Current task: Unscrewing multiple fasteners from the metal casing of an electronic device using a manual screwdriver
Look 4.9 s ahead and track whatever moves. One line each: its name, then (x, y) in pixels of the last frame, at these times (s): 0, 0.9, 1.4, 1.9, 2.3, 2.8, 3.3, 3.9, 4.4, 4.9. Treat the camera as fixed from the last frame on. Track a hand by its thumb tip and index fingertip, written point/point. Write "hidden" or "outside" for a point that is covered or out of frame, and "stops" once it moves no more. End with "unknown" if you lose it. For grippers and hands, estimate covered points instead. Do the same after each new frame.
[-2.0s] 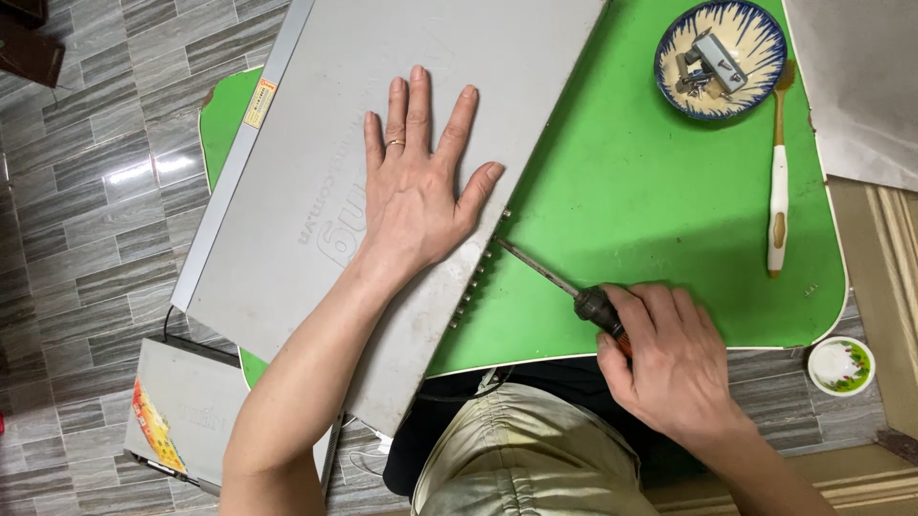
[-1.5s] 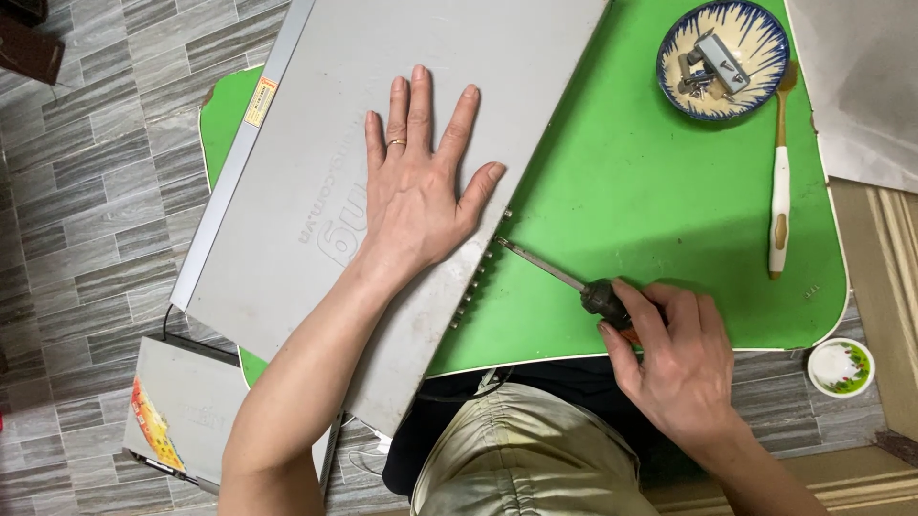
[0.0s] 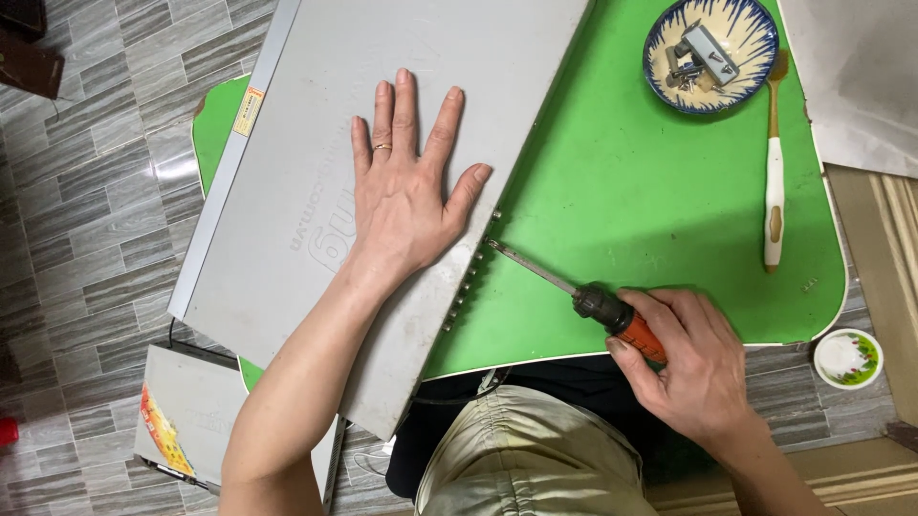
right hand: (616, 337)/(625, 297) (618, 336)/(625, 298) (625, 341)/(624, 308) (611, 335)/(633, 294) (616, 344)/(631, 308) (599, 356)/(610, 303) (605, 356)/(620, 292) (591, 339)/(617, 311) stops

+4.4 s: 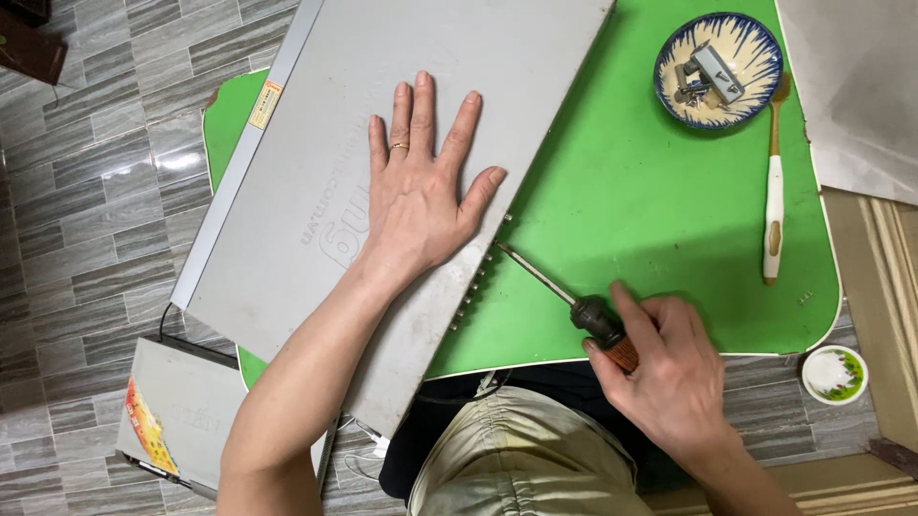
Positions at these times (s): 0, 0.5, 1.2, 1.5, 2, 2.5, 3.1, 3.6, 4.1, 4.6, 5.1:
right hand: (594, 342)/(617, 290) (598, 337)/(617, 309) (616, 337)/(628, 307) (615, 334)/(623, 302) (615, 332)/(622, 302) (620, 335)/(621, 306) (601, 326)/(619, 300) (603, 324)/(613, 295) (610, 325)/(621, 287) (608, 331)/(616, 298) (607, 329)/(615, 295)

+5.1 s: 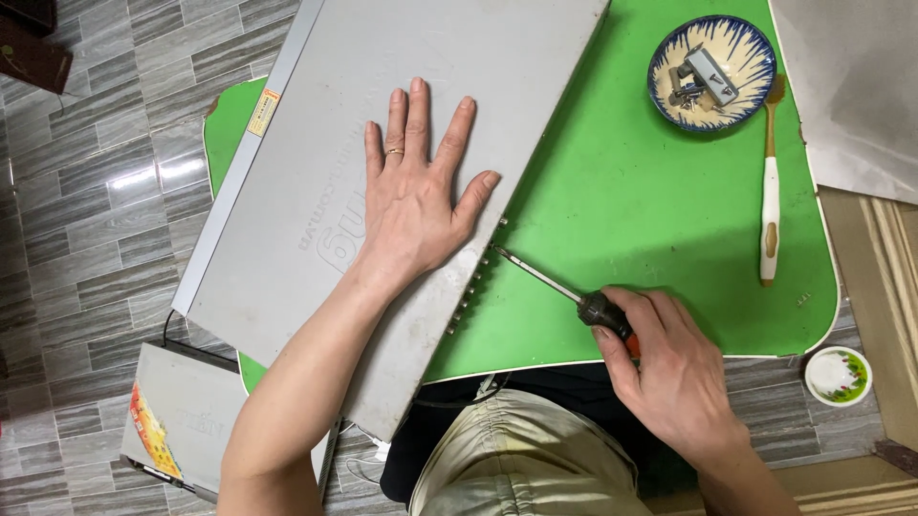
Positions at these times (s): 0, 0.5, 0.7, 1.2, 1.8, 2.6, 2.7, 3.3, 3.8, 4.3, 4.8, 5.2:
screwdriver with orange and black handle: (598, 310) (598, 308) (598, 309) (597, 308) (599, 299) (592, 320) (590, 323) (593, 318) (585, 328) (642, 317) (477, 232) (427, 204)
right hand: (602, 331)/(611, 298) (603, 330)/(611, 296) (602, 329)/(610, 295) (599, 330)/(610, 294) (600, 312)/(608, 281) (627, 361)/(638, 338) (632, 361)/(635, 334) (611, 361)/(642, 327) (607, 370)/(605, 337) (659, 373)/(650, 331) (488, 297)/(507, 238) (494, 258)/(489, 253)

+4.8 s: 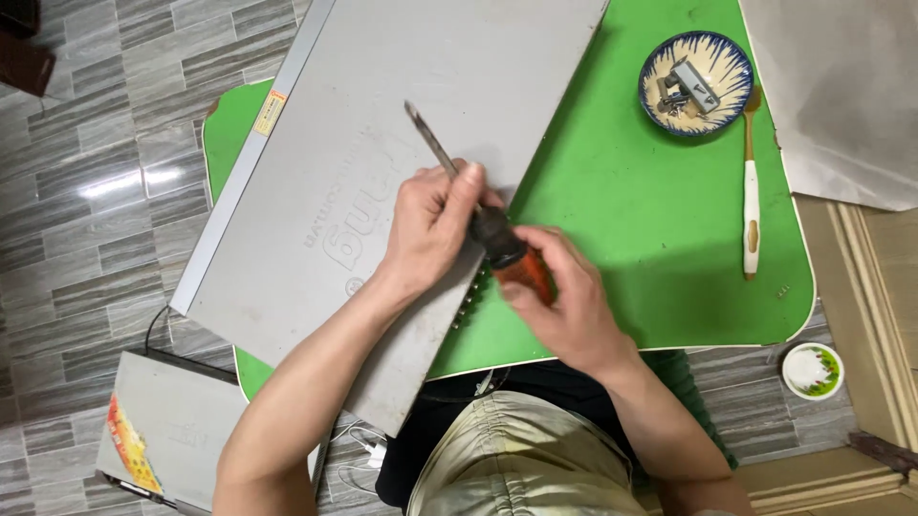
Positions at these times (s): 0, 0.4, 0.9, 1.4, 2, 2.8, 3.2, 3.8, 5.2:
screwdriver with orange and black handle: (489, 226) (439, 199) (425, 191) (421, 192) (469, 217) (405, 189) (406, 192) (404, 186) (644, 275)
left hand: (484, 175)/(503, 212) (414, 119)/(456, 171) (398, 115)/(443, 167) (391, 117)/(433, 175) (447, 144)/(483, 188) (368, 110)/(415, 161) (374, 115)/(416, 164) (371, 113)/(410, 161) (457, 159)/(434, 96)
right hand: (499, 289)/(515, 234) (500, 254)/(496, 249) (498, 254)/(502, 241) (500, 246)/(493, 246) (552, 246)/(534, 238) (557, 265)/(558, 248) (507, 236)/(513, 232) (506, 231)/(509, 226) (673, 313)/(670, 272)

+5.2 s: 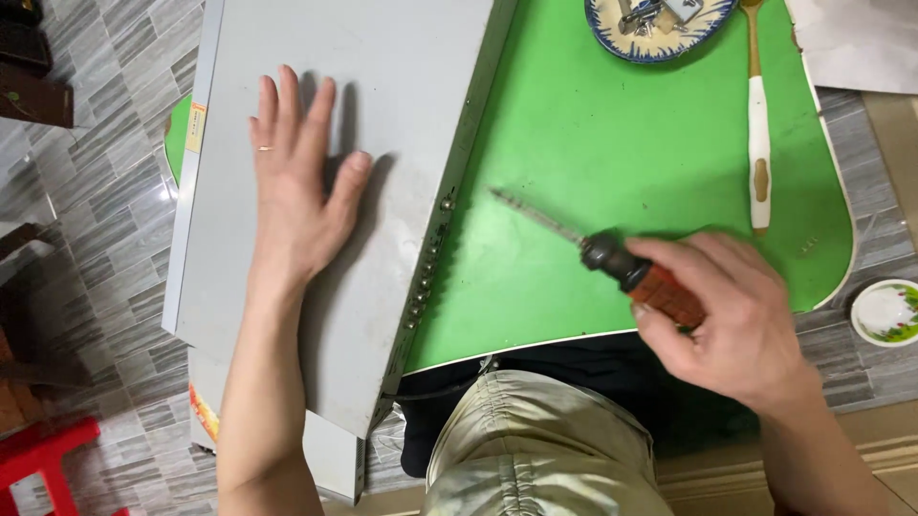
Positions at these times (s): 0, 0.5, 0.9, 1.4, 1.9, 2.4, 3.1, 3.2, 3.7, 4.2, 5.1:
screwdriver with orange and black handle: (607, 255) (581, 264) (574, 262) (572, 262) (572, 255) (571, 262) (574, 266) (575, 264) (566, 275) (570, 273) (570, 266)
left hand: (364, 155)/(328, 84) (383, 157)/(346, 85) stops
right hand: (645, 297)/(635, 249) (620, 296)/(606, 250) (613, 292)/(599, 248) (614, 294)/(596, 250) (610, 282)/(591, 250) (586, 301)/(607, 252) (597, 304)/(604, 261) (595, 302)/(609, 269) (578, 318)/(584, 258) (575, 304)/(591, 255) (577, 293)/(601, 261)

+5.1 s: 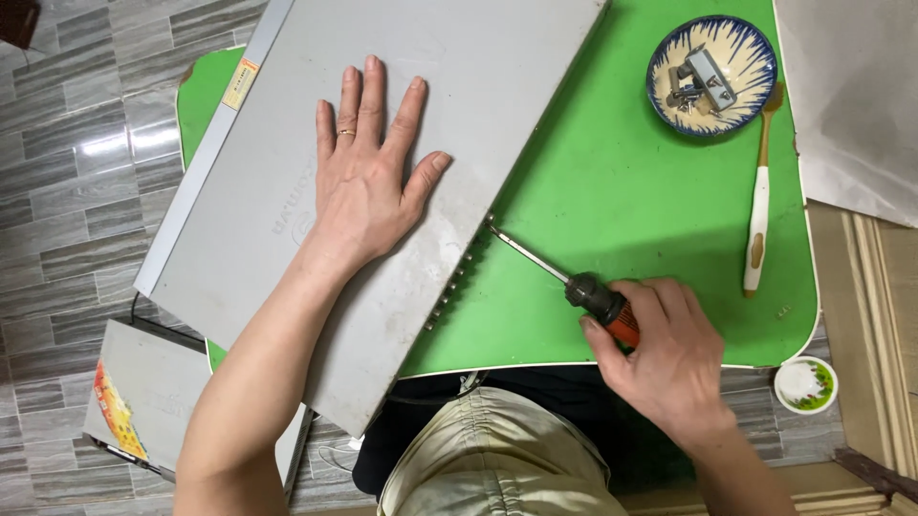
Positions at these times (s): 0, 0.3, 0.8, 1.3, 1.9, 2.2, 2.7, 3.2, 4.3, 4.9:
left hand: (443, 156)/(418, 82) (443, 156)/(417, 79) (573, 270)/(590, 244) (590, 291)/(581, 287) (549, 360)/(541, 295) (564, 305)/(570, 269) (587, 307)/(579, 268) (589, 307)/(581, 264) (594, 307)/(591, 267) (562, 421)/(558, 339)
right hand: (591, 318)/(618, 293) (602, 326)/(619, 292) (602, 317)/(616, 291) (649, 337)/(638, 299) (622, 341)/(630, 308) (605, 347)/(636, 313) (597, 350)/(634, 315) (594, 356)/(630, 319) (615, 356)/(633, 306) (628, 342)/(638, 292)

